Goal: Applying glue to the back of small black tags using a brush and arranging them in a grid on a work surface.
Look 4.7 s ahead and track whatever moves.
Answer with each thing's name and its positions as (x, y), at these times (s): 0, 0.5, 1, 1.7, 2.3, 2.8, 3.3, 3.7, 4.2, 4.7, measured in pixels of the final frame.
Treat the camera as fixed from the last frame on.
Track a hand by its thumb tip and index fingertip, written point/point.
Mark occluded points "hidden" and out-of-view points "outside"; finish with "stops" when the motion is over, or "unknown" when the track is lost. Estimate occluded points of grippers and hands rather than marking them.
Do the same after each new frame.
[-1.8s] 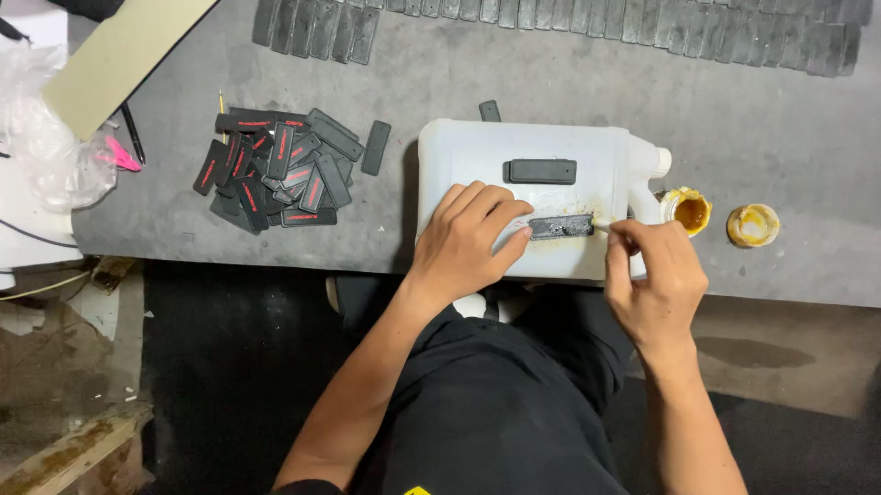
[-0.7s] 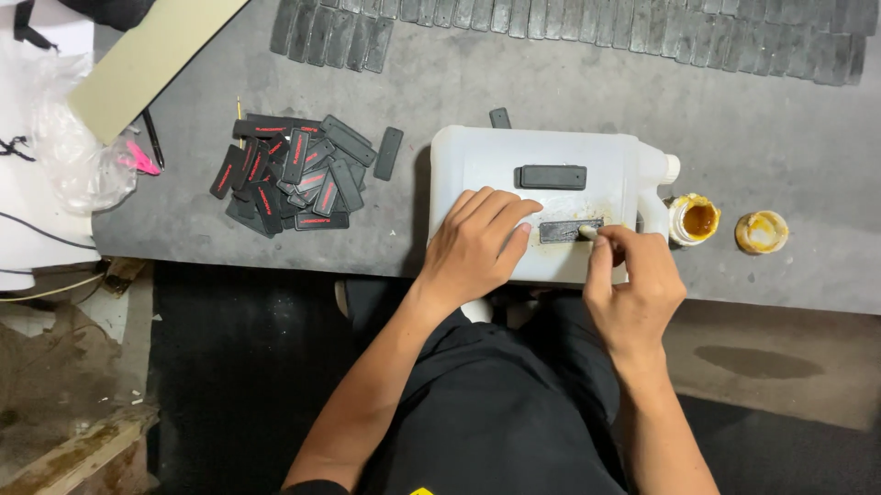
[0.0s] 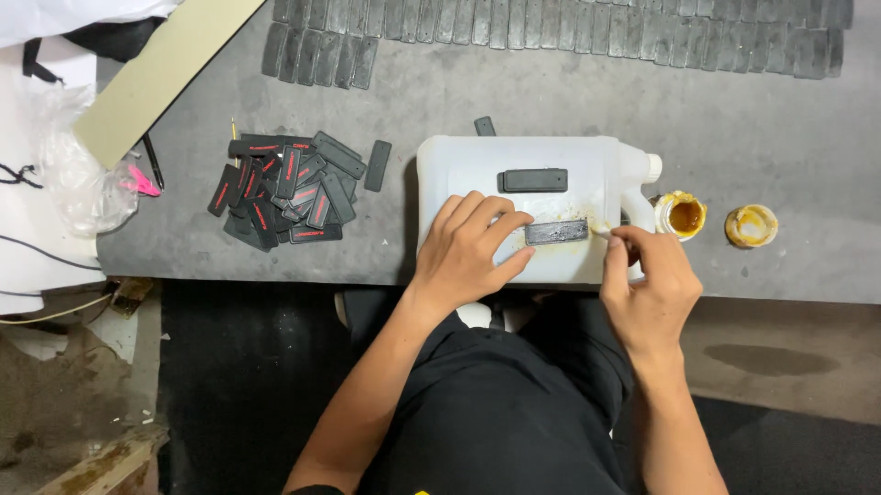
small white glue brush: (610, 234) (663, 253) (638, 228) (608, 177) (427, 52) (408, 32) (410, 27) (496, 7) (708, 209) (698, 222)
black rectangular tag: (556, 232) (510, 202) (399, 96) (400, 98) (396, 100) (379, 71) (378, 66) stops
black rectangular tag: (535, 180) (535, 180) (535, 180) (535, 180) (535, 180) (535, 180) (535, 180) (535, 180) (535, 174) (552, 221)
left hand: (531, 243)/(526, 221) (486, 219)/(480, 204) (389, 114)/(379, 99) (386, 127)/(389, 111) (378, 149)/(376, 130) (380, 133)/(378, 110) (379, 133)/(377, 112) (407, 138)/(404, 123) (520, 192)/(523, 165) (539, 238)/(536, 205)
right hand: (621, 234)/(615, 234) (684, 258)/(683, 252) (658, 231)/(659, 226) (628, 177)/(633, 169) (435, 42)/(431, 46) (419, 21)/(413, 23) (422, 15)/(415, 17) (512, 7)/outside (723, 220)/(718, 204) (695, 221)/(707, 214)

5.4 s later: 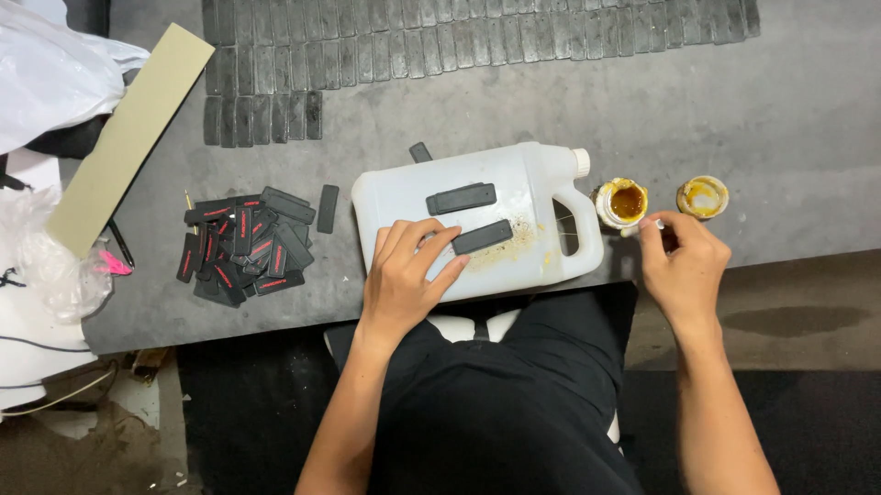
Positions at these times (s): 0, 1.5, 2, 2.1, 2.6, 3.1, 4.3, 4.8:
small white glue brush: (643, 227) (452, 250) (466, 252) (462, 261) (510, 222) (510, 227) (502, 227) (500, 241)
left hand: (466, 254)/(456, 233) (401, 241)/(421, 218) (405, 242)/(425, 218) (411, 242)/(426, 221) (449, 254)/(439, 241) stops
right hand: (651, 221)/(648, 223) (461, 249)/(458, 247) (478, 255)/(471, 252) (472, 264)/(466, 263) (521, 216)/(519, 216) (523, 226)/(519, 226) (519, 228)/(509, 229) (511, 241)/(505, 243)

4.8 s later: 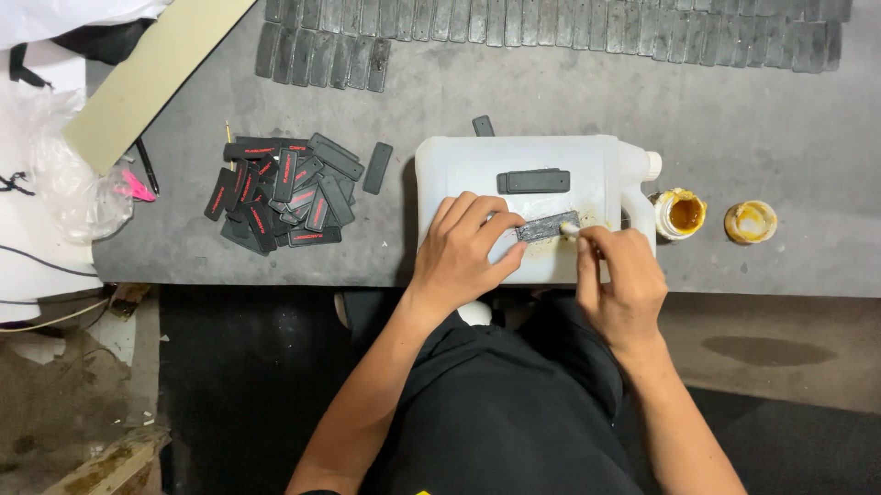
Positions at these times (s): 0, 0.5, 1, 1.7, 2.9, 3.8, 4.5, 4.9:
small white glue brush: (574, 231) (642, 231) (613, 142) (436, 46) (502, 14) (705, 220) (700, 245) (653, 242)
black rectangular tag: (548, 227) (555, 232) (424, 103) (409, 90) (399, 66) stops
black rectangular tag: (537, 182) (537, 182) (537, 182) (537, 182) (537, 182) (553, 225) (553, 228) (556, 233)
left hand: (522, 237)/(517, 225) (524, 239)/(533, 229) (401, 124)/(395, 119) (387, 124)/(383, 110) (386, 127)/(383, 111) (541, 242)/(541, 213) (539, 244)/(536, 224) (544, 249)/(536, 224)
right hand: (586, 234)/(580, 234) (674, 235)/(666, 233) (640, 136)/(636, 136) (450, 27)/(442, 35) (522, 2)/(515, 4) (710, 224)/(710, 217) (721, 241)/(712, 243) (672, 240)/(666, 237)

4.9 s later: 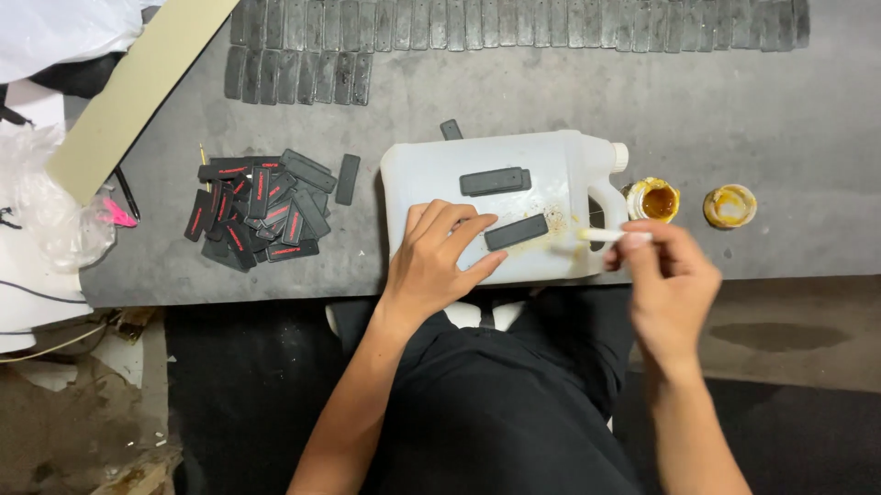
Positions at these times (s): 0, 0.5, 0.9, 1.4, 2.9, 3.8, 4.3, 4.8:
small white glue brush: (613, 235) (495, 242) (506, 233) (505, 239) (539, 219) (548, 224) stops
black rectangular tag: (516, 232) (513, 232) (513, 232) (513, 232) (497, 233) (489, 234) (483, 235) (465, 234)
left hand: (504, 250)/(492, 225) (452, 222)/(472, 207) (441, 220)/(464, 206) (443, 220)/(465, 206) (485, 245)/(476, 233) (487, 247)/(477, 234) (485, 245)/(477, 233) (468, 243)/(475, 226)
right hand: (630, 232)/(625, 229) (504, 246)/(500, 239) (520, 232)/(513, 230) (518, 237)/(510, 237) (548, 216)/(545, 214) (558, 222)/(552, 222) stops

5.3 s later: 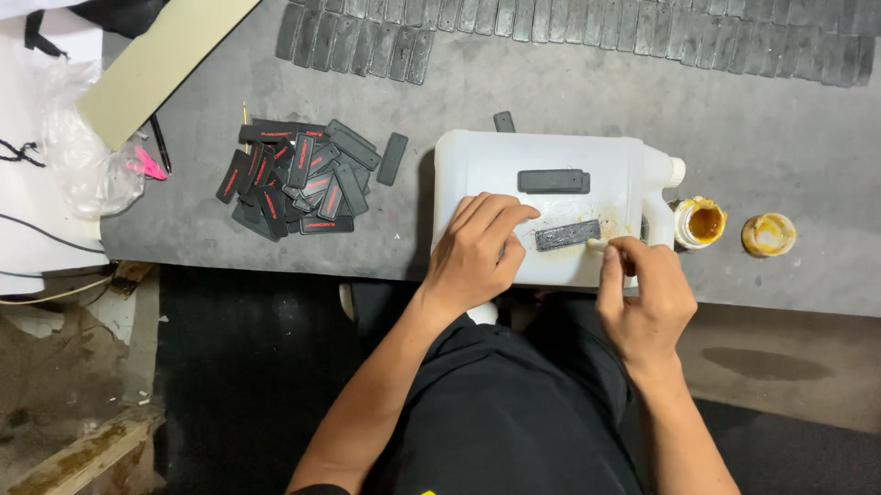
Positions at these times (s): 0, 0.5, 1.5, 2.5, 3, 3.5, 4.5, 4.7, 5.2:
small white glue brush: (602, 246) (543, 254) (632, 219) (605, 88) (471, 31) (457, 21) (448, 8) outside (460, 16)
black rectangular tag: (567, 235) (567, 235) (567, 235) (451, 61) (436, 56) stops
left hand: (506, 231)/(535, 217) (502, 229)/(535, 213) (537, 231)/(540, 213) (449, 94)/(437, 80) (451, 106)/(427, 82) (437, 88)/(414, 69) (433, 88)/(412, 77) (434, 86)/(415, 77) (430, 81)/(425, 80)
right hand: (616, 246)/(613, 245) (548, 259)/(545, 258) (651, 215)/(647, 214) (630, 78)/(627, 80) (486, 13)/(481, 21) (474, 7)/(469, 11) outside outside (479, 0)/(474, 3)

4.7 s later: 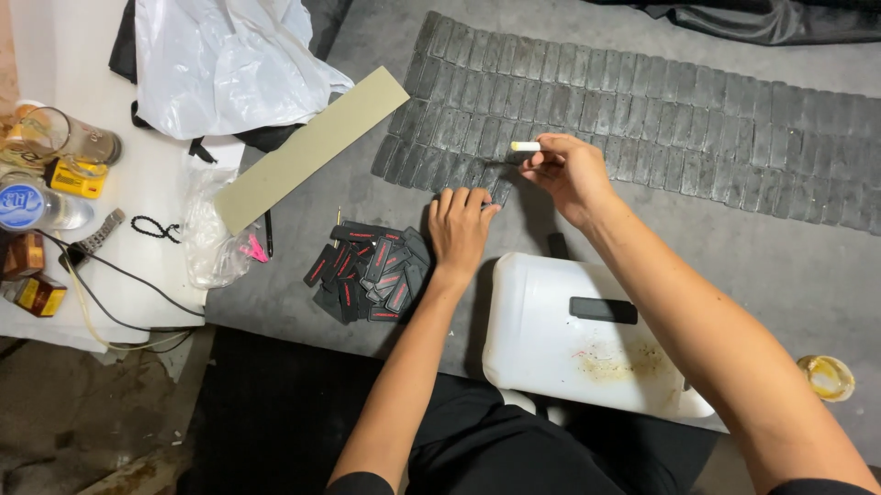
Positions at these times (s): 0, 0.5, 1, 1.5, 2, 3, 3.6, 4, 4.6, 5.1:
small white glue brush: (527, 146) (527, 156) (517, 158) (511, 153) (507, 167) (843, 385) (767, 363) (808, 377) (769, 400) (636, 372)
black rectangular tag: (603, 309) (603, 309) (603, 309) (603, 309) (603, 309) (622, 345) (629, 366) stops
left hand: (500, 210)/(485, 204) (497, 207)/(493, 206) (500, 204)/(492, 208) (491, 220)/(499, 220) (492, 221)/(501, 218) (605, 357)/(614, 338) (612, 379)/(613, 360) (615, 380)/(613, 355) (605, 376)/(607, 358) (598, 368)/(603, 353)
right hand: (543, 138)/(538, 139) (544, 148)/(540, 147) (532, 150)/(529, 149) (527, 145)/(525, 144) (522, 156)/(518, 158) (870, 395)/(874, 395) (764, 358)/(774, 360) (833, 373)/(826, 386) (802, 406)/(793, 400) (643, 373)/(641, 373)

